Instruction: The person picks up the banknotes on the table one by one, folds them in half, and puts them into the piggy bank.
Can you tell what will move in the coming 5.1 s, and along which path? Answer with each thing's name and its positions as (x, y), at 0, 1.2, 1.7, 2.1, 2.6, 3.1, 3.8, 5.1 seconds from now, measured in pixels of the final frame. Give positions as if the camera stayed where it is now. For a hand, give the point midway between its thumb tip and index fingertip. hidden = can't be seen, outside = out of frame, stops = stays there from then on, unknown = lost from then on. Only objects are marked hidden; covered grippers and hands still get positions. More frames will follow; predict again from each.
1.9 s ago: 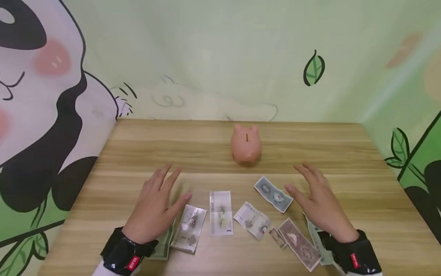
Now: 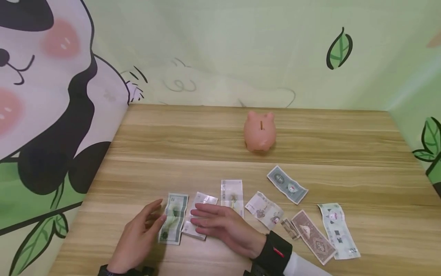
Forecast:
green banknote: (174, 219) (173, 212) (192, 206) (222, 207) (257, 219) (260, 226) (262, 214) (260, 219)
left hand: (166, 201) (163, 199) (179, 191) (209, 192) (238, 204) (243, 209) (250, 202) (254, 209)
right hand: (198, 207) (193, 205) (209, 194) (228, 199) (254, 201) (260, 208) stops

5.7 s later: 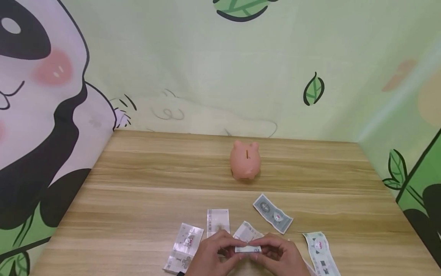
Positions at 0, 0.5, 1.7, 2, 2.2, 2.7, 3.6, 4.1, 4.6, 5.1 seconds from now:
green banknote: (248, 249) (250, 251) (251, 152) (249, 153) (249, 151) hidden hidden hidden hidden hidden
left hand: (242, 242) (242, 246) (249, 166) (247, 166) (246, 166) (247, 168) (247, 169) (246, 170) (248, 167) (256, 194)
right hand: (245, 239) (247, 240) (247, 148) (243, 147) (243, 146) (239, 145) (243, 150) (243, 150) (248, 155) (267, 194)

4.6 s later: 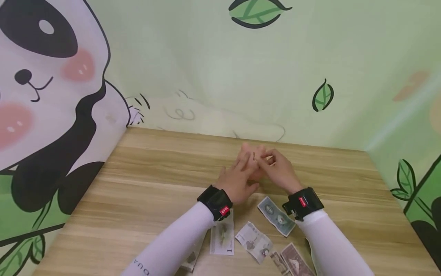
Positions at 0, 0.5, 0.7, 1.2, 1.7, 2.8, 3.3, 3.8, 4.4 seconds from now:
dark blue-gray banknote: (276, 216) (276, 216) (278, 215) (277, 218) (268, 209) (250, 217) (248, 218) (250, 214) (248, 214)
left hand: (254, 169) (260, 195) (260, 209) (259, 210) (253, 204) (239, 201) (241, 204) (240, 202) (237, 204)
right hand: (255, 157) (272, 197) (273, 205) (273, 207) (265, 205) (252, 204) (249, 207) (254, 201) (251, 207)

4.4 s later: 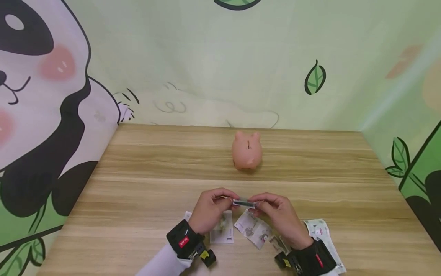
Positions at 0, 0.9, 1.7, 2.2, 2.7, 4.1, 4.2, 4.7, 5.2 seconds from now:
dark blue-gray banknote: (244, 204) (245, 205) (251, 201) (266, 163) (256, 145) hidden hidden hidden hidden
left hand: (232, 194) (237, 196) (242, 195) (251, 170) (252, 163) (249, 164) (248, 164) (247, 158) (213, 168)
right hand: (247, 197) (248, 198) (248, 196) (263, 163) (255, 144) (243, 143) (243, 143) (245, 147) (234, 175)

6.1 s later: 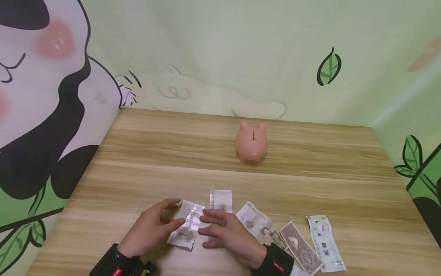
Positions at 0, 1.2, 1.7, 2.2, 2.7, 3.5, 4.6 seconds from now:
pale lilac-white banknote: (187, 225) (213, 185) (259, 161) (274, 154) (270, 166) (263, 162) (264, 162)
left hand: (184, 204) (195, 174) (232, 156) (244, 155) stops
right hand: (203, 213) (222, 184) (250, 165) (262, 158) stops

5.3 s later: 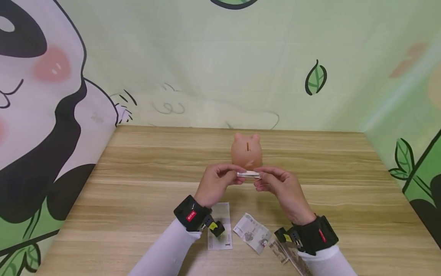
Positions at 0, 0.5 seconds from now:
left hand: (238, 169) (245, 175)

